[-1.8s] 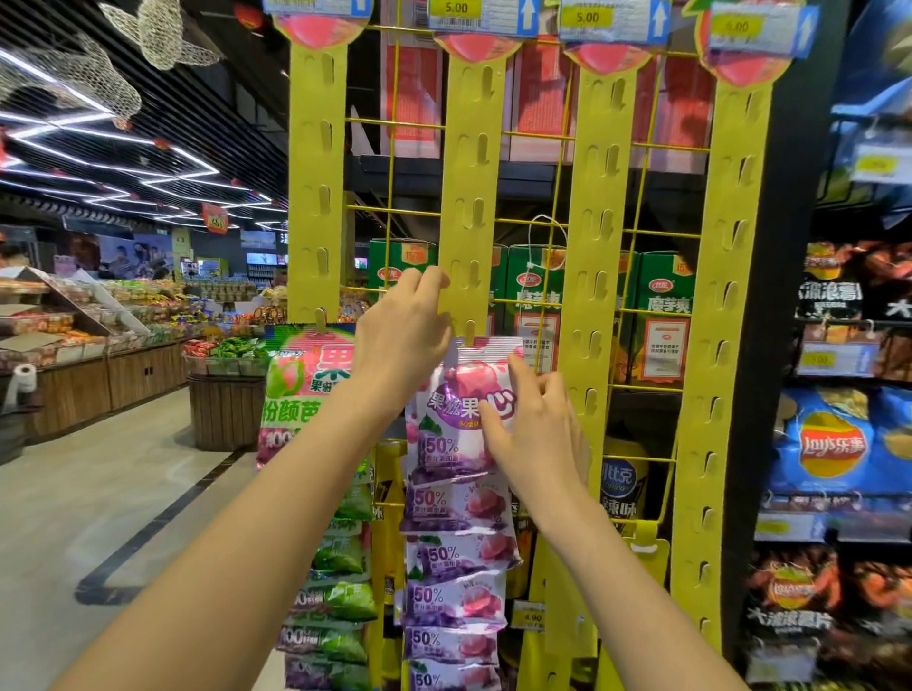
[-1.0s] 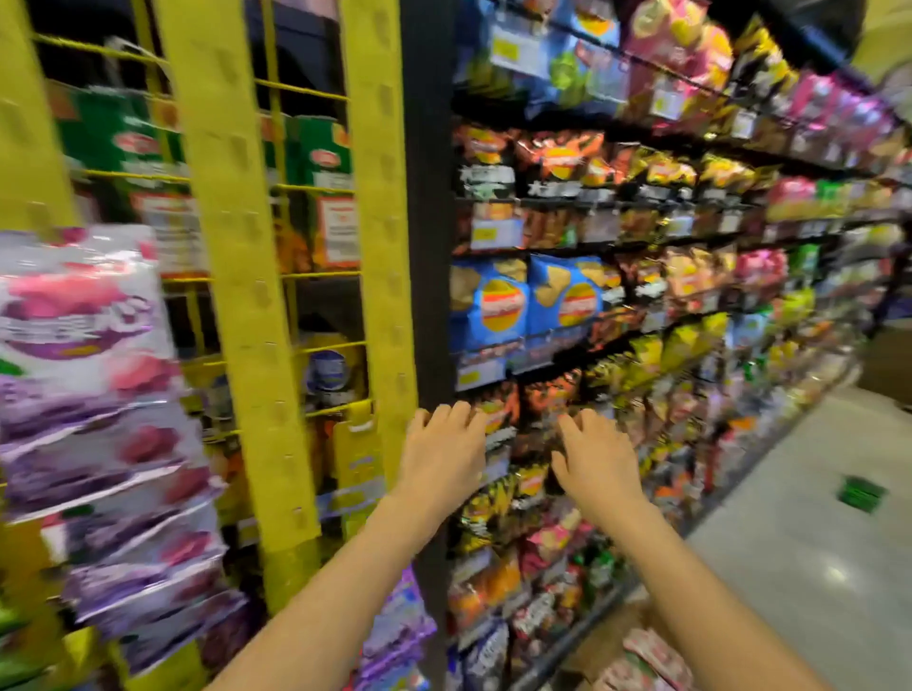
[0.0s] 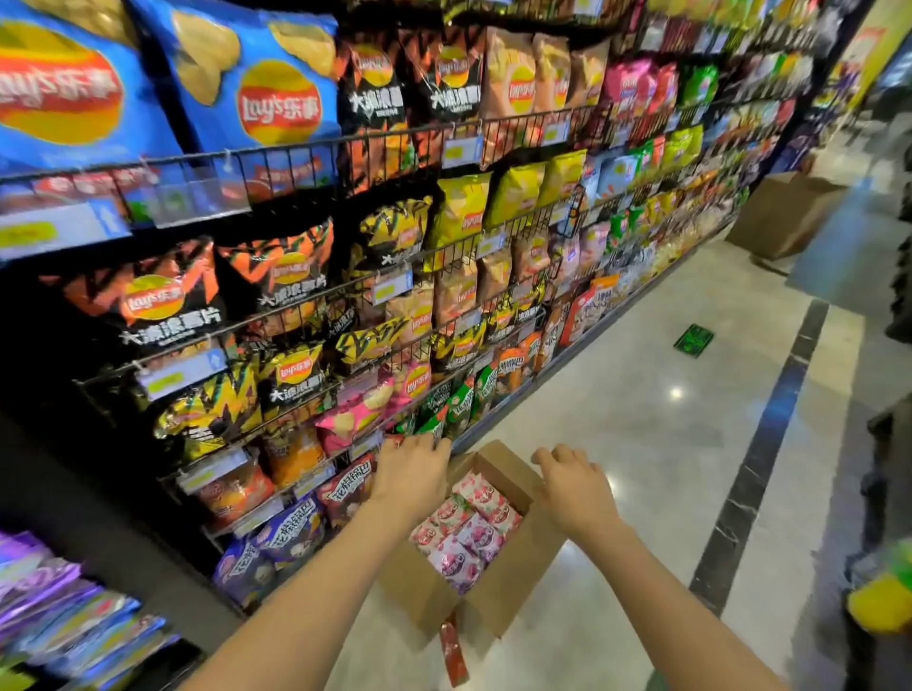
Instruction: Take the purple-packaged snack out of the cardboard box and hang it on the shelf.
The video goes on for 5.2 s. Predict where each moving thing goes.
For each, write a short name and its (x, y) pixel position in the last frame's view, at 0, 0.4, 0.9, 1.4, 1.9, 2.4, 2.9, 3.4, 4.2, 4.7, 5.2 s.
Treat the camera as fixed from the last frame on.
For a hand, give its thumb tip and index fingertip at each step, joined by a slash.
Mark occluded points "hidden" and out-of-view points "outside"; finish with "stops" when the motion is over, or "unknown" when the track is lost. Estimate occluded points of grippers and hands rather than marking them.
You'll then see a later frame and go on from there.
purple gummy candy packet: (452, 557) (452, 557) (452, 557) (452, 557) (455, 566) (460, 562) (461, 558) (447, 542) (425, 436) (388, 332) (322, 294)
purple gummy candy packet: (479, 537) (479, 537) (479, 537) (479, 537) (482, 542) (482, 537) (486, 519) (480, 505) (465, 400) (434, 305) (350, 262)
left hand: (437, 461)/(439, 434) (458, 442)/(459, 422) (460, 473)/(452, 454) (463, 542)/(449, 536) (457, 563)/(431, 573) (465, 564)/(442, 571) (457, 562)/(443, 566) (447, 545)/(436, 549) (424, 438)/(413, 435) (375, 336)/(334, 348) (260, 339)/(257, 333)
right hand: (536, 481)/(533, 447) (534, 450)/(534, 432) (517, 444)/(513, 434) (498, 503)/(495, 494) (485, 537)/(490, 528) (479, 536)/(478, 527) (483, 517)/(486, 508) (478, 501)/(482, 496) (470, 394)/(462, 398) (438, 301)/(439, 292) (362, 242)/(336, 230)

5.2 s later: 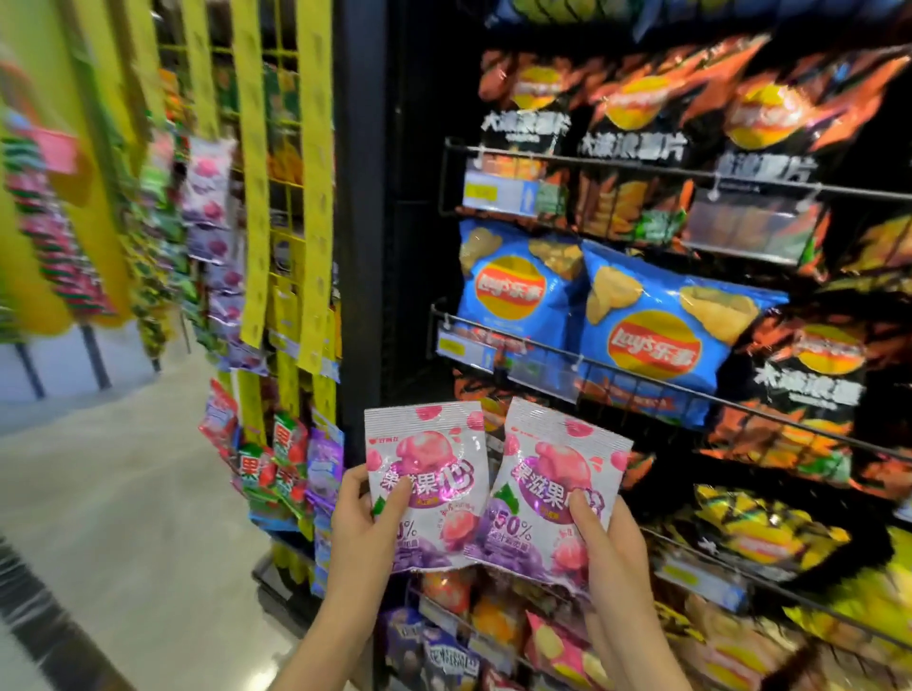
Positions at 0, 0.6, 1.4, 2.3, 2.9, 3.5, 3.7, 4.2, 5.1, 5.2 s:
purple gummy candy packet: (428, 483) (218, 343) (155, 195) (206, 129) (199, 143) (195, 161) stops
purple gummy candy packet: (553, 493) (343, 356) (221, 211) (178, 159) (188, 179) (148, 93) (164, 77) (186, 80) (187, 101) (187, 101)
left hand: (410, 477)/(395, 470) (200, 330)/(178, 311) (143, 186)/(120, 154) (200, 120)/(195, 91) (194, 133)/(192, 115) (191, 23)/(194, 3) (189, 8)/outside (196, 14)/outside (215, 90)/(213, 72) (211, 102)/(225, 100)
right hand: (568, 486)/(565, 458) (350, 349)/(398, 309) (229, 202)/(252, 167) (152, 156)/(244, 142) (217, 185)/(210, 143) (181, 86)/(173, 45) (189, 64)/(194, 27) (202, 66)/(221, 28) (244, 100)/(261, 79) (269, 125)/(286, 103)

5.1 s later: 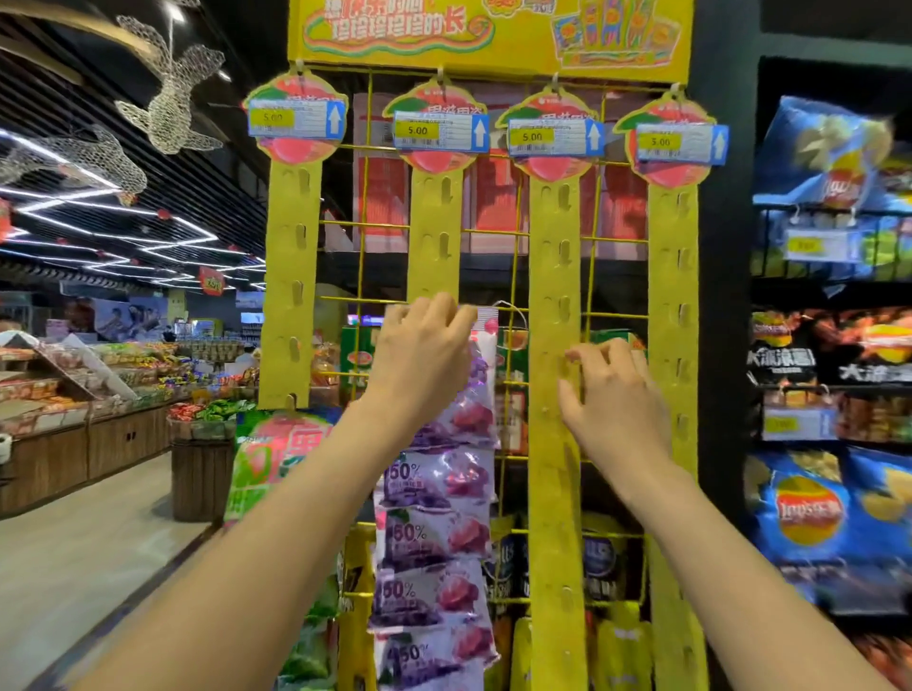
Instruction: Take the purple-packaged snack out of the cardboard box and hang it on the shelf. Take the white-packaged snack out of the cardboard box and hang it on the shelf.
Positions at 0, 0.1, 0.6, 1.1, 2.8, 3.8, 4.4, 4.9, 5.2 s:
left hand: (448, 353)/(451, 331) (479, 375)/(482, 367) (780, 591)/(788, 568) outside outside outside outside outside outside
right hand: (563, 371)/(572, 343) (606, 398)/(617, 368) outside outside outside outside outside outside outside

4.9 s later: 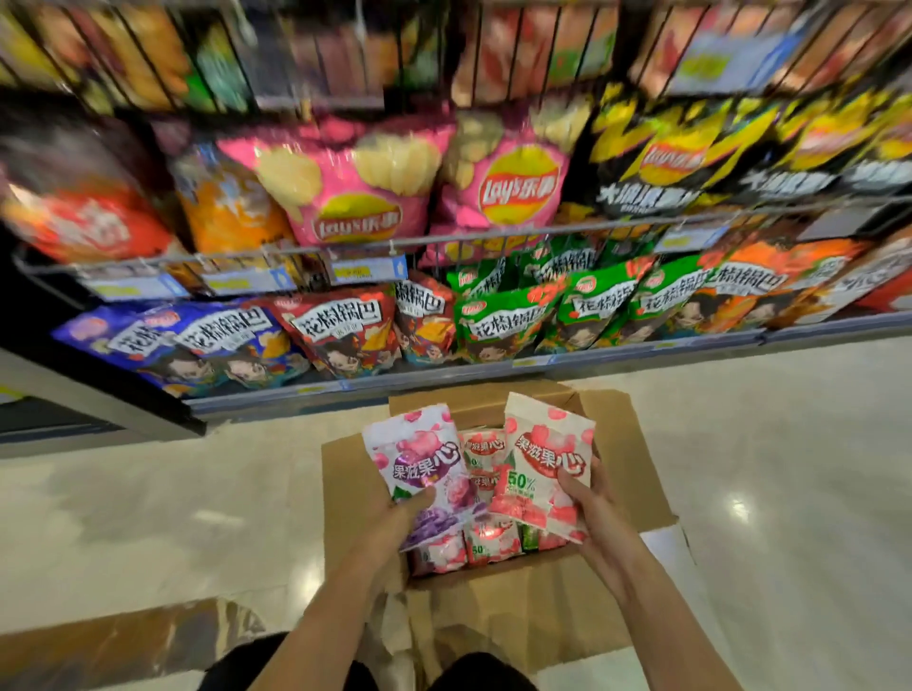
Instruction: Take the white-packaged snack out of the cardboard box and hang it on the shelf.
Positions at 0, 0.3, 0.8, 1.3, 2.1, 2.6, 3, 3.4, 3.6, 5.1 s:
purple gummy candy packet: (423, 473) (377, 398) hidden hidden hidden hidden hidden hidden hidden hidden
white and pink gummy candy packet: (544, 464) (626, 360) hidden hidden hidden hidden hidden hidden hidden hidden
left hand: (440, 480)/(426, 467) (408, 441)/(395, 386) unknown
right hand: (553, 471)/(559, 453) (651, 375)/(644, 339) unknown

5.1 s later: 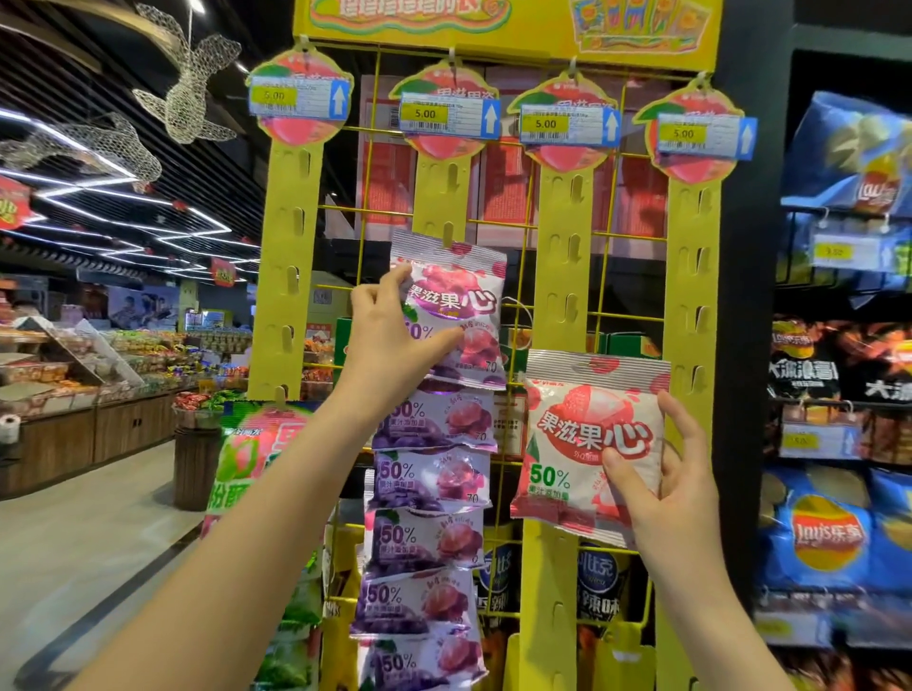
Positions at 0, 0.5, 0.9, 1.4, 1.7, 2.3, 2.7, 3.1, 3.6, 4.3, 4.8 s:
purple gummy candy packet: (449, 311) (476, 404) (476, 404) (476, 404) (476, 404) (476, 404) (476, 404) (476, 404) (476, 404) hidden hidden
white and pink gummy candy packet: (591, 446) (632, 578) outside outside outside outside outside outside outside outside hidden
left hand: (463, 326)/(413, 258) (500, 525)/(497, 493) (511, 656)/(505, 604) (526, 654)/(522, 628) (537, 655)/(531, 627) (538, 653)/(537, 632) (530, 662)/(529, 649) outside outside outside outside
right hand: (603, 448)/(655, 390) (648, 583)/(688, 525) outside/(713, 672) outside outside outside outside outside outside outside unknown

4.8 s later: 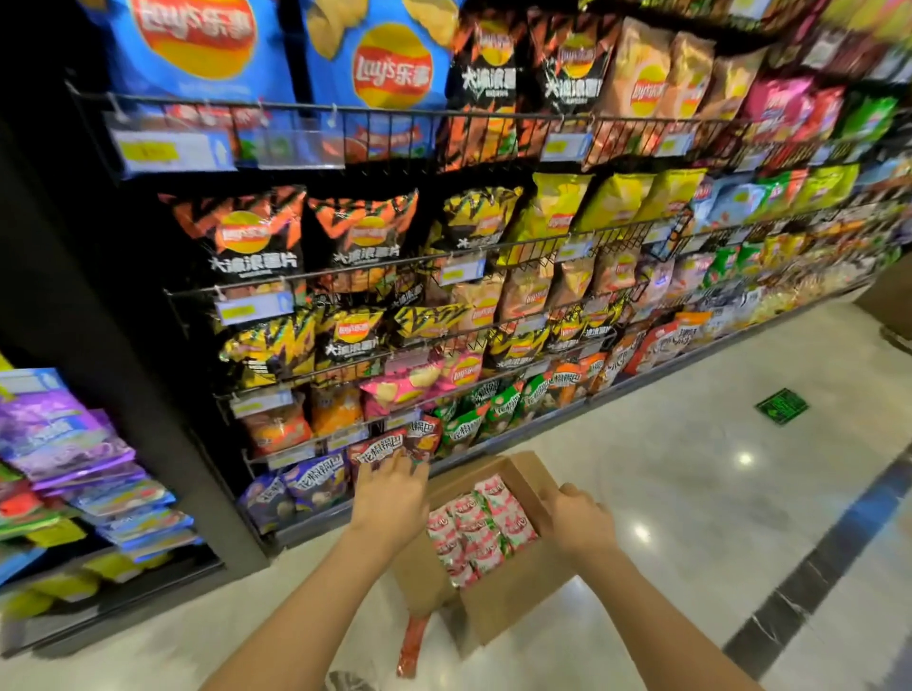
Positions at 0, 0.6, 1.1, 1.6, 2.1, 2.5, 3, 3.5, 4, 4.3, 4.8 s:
white and pink gummy candy packet: (466, 511) (466, 511) (466, 511) (466, 511) (462, 517) (462, 516) (458, 521) (461, 504) (468, 428) (475, 360) (411, 318)
white and pink gummy candy packet: (494, 493) (494, 493) (494, 493) (494, 493) (494, 502) (494, 504) (493, 510) (506, 496) (526, 419) (542, 347) (493, 279)
left hand: (423, 485)/(421, 455) (457, 465)/(453, 448) (480, 479)/(471, 468) (468, 511)/(458, 504) (463, 513)/(451, 513) (467, 514)/(463, 517) (465, 518)/(454, 512) (474, 503)/(459, 497) (499, 424)/(476, 412) (516, 359)/(496, 332) (472, 306)/(427, 278)
right hand: (544, 511)/(540, 488) (552, 467)/(549, 456) (549, 471)/(545, 466) (515, 500)/(516, 491) (496, 498)/(504, 486) (494, 504)/(507, 492) (498, 502)/(500, 499) (512, 488)/(514, 485) (551, 411)/(548, 405) (591, 331)/(594, 317) (579, 260)/(581, 243)

